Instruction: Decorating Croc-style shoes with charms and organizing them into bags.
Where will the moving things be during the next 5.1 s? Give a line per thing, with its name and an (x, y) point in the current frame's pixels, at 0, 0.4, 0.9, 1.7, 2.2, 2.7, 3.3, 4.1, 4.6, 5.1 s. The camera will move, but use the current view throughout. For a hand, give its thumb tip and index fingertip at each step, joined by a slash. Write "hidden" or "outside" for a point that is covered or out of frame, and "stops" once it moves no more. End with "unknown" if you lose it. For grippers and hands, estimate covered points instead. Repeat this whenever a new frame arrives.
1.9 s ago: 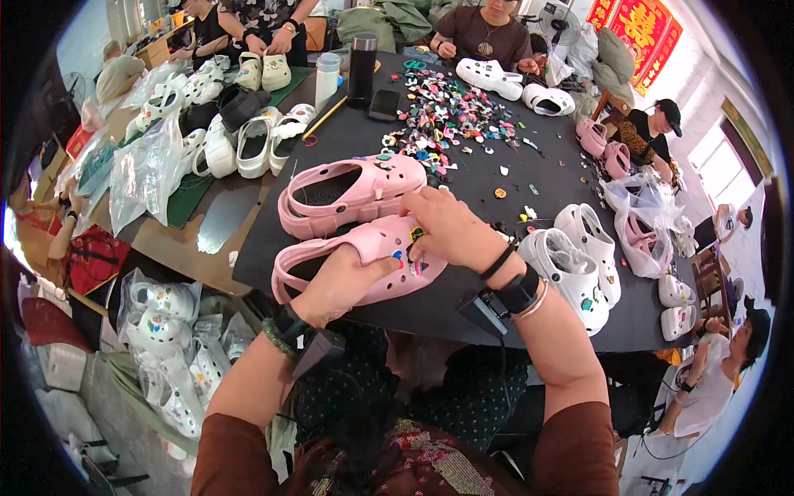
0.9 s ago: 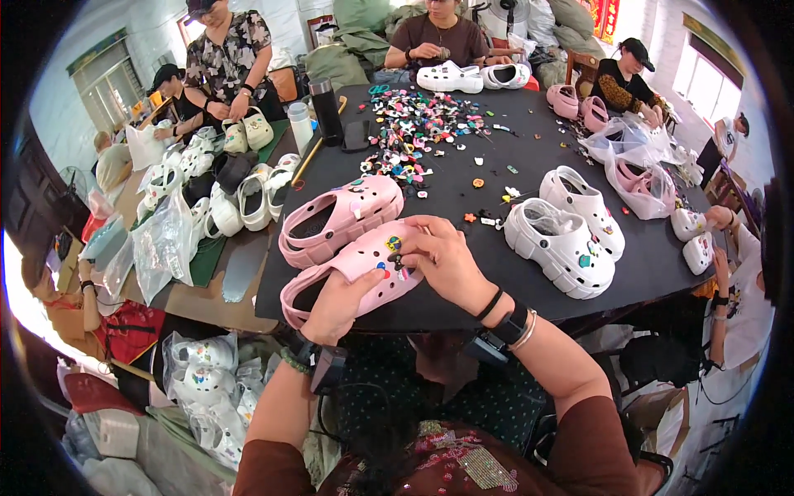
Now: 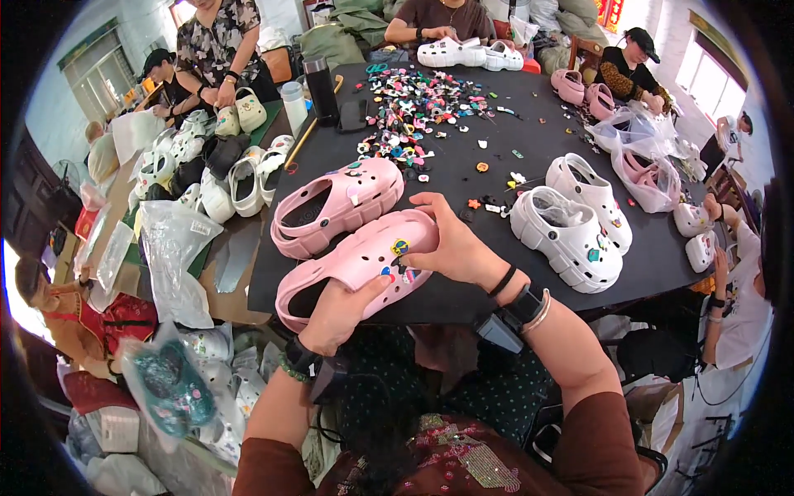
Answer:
pink clog with teal charm: (339, 205) (339, 205) (348, 199) (337, 183) (319, 188) (337, 181) (334, 174) (335, 176) (338, 176) (349, 186)
left hand: (387, 279)/(384, 251) (352, 233)/(370, 241) (323, 175)/(316, 187) (341, 178)/(343, 186) (331, 178)/(334, 181) (349, 179)/(352, 176) (328, 171)/(340, 171) (333, 170)/(341, 168) (336, 170)/(346, 166) (355, 178)/(364, 181)
right hand: (406, 260)/(414, 201) (410, 256)/(415, 210) (415, 293)/(428, 226) (419, 293)/(432, 226) (431, 195)/(431, 187) (416, 201)/(417, 188) (419, 196)/(418, 182) (437, 192)/(434, 182) (432, 188)/(434, 182) (392, 173)/(387, 168)

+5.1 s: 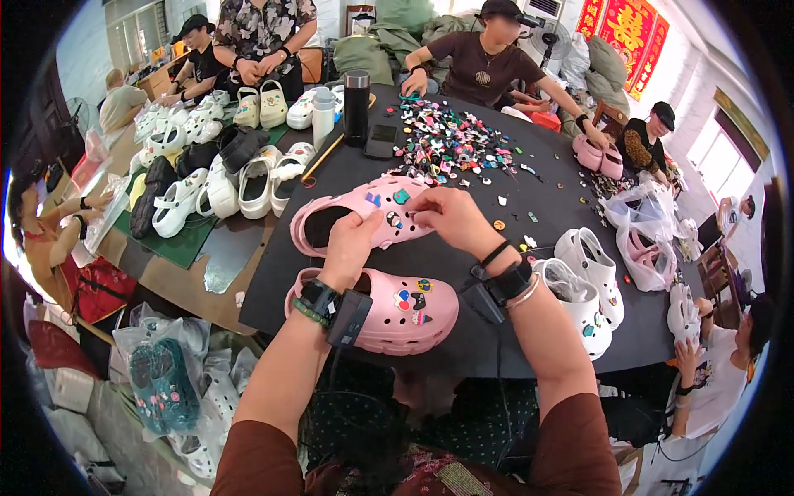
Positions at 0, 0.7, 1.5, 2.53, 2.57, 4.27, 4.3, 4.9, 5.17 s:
pink clog with game controller charm: (380, 312) (380, 312) (380, 312) (380, 312) (380, 312) (194, 141) (198, 141) (206, 164) (206, 164)
pink clog with teal charm: (367, 216) (370, 220) (378, 221) (399, 243) (394, 245) (153, 112) (159, 116) (176, 166) (176, 166)
left hand: (379, 212)/(386, 216) (388, 217)/(386, 236) (391, 229)/(376, 246) (368, 201)/(373, 224) (359, 205)/(361, 227) (169, 138)/(159, 133) (172, 136)/(162, 127) (318, 291)/(314, 265) (350, 304)/(347, 280)
right hand: (417, 216)/(413, 209) (416, 226)/(420, 219) (408, 235)/(420, 183) (463, 305)/(467, 292) (460, 304)/(464, 291) (477, 310)/(479, 301) (478, 311)/(480, 302) (462, 300)/(461, 290) (474, 314)/(475, 302)

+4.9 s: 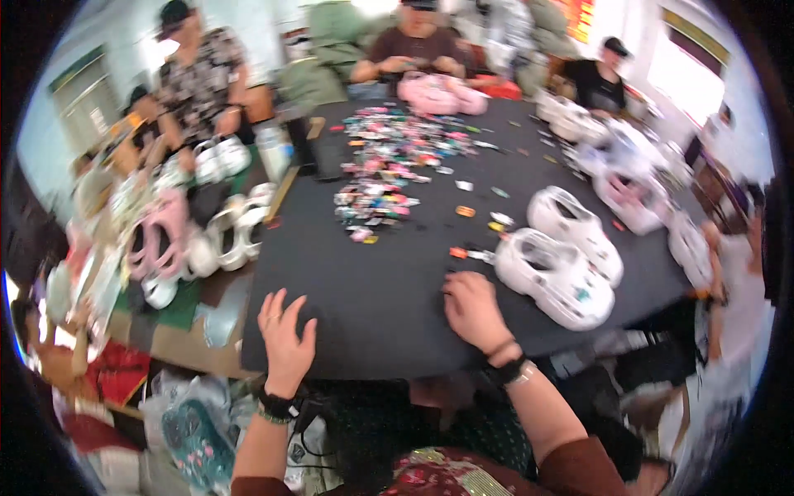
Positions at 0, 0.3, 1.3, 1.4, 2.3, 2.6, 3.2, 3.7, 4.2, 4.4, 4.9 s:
white clog with teal charm: (555, 278) (555, 278) (555, 278) (555, 287) (386, 334) (382, 336) (386, 323) stops
white clog with red and purple charms: (577, 231) (577, 231) (577, 231) (569, 232) (396, 263) (398, 263) (392, 259) stops
left hand: (311, 323)/(301, 300) (345, 328)/(337, 307) unknown
right hand: (451, 300)/(448, 290) (466, 311)/(463, 299) (573, 264)/(574, 245) (574, 261)/(579, 247) (380, 298)/(385, 290) (378, 304)/(377, 288) (427, 366)/(438, 307) (424, 360)/(437, 302) (504, 295)/(505, 281) (513, 262)/(513, 253) (490, 218)/(491, 215)

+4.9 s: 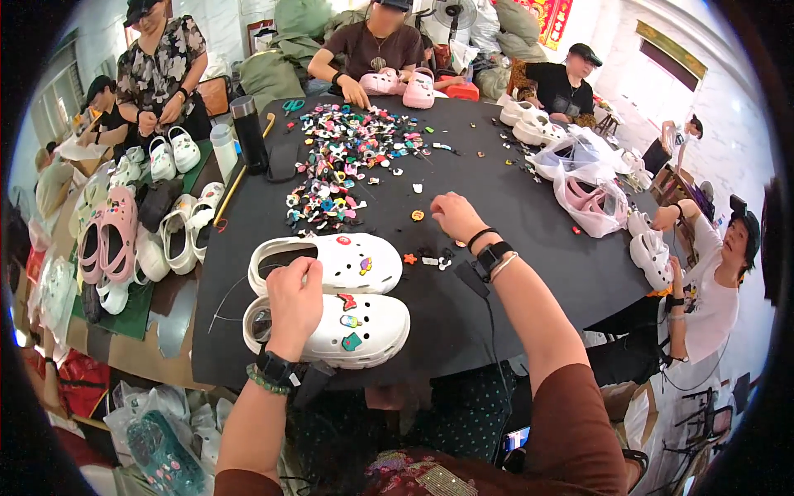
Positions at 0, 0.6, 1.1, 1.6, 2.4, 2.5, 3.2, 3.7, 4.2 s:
round orange charm: (417, 216) (415, 217) (353, 265) (348, 271) hidden hidden (347, 264) stops
left hand: (316, 265)/(317, 270) (324, 259)/(319, 265) (327, 259)/(321, 259) (339, 255)/(323, 273) (342, 269)/(316, 287) (341, 268)/(316, 287) (325, 257)/(313, 274) (319, 293)/(298, 308) (330, 299)/(307, 311)
right hand: (435, 217)/(436, 213) (415, 222)/(416, 217) (358, 264)/(358, 256) (355, 268)/(352, 259) (354, 274)/(344, 230) (354, 274)/(343, 230) (389, 324)/(398, 296) (380, 340)/(394, 297) (410, 258)/(411, 247)

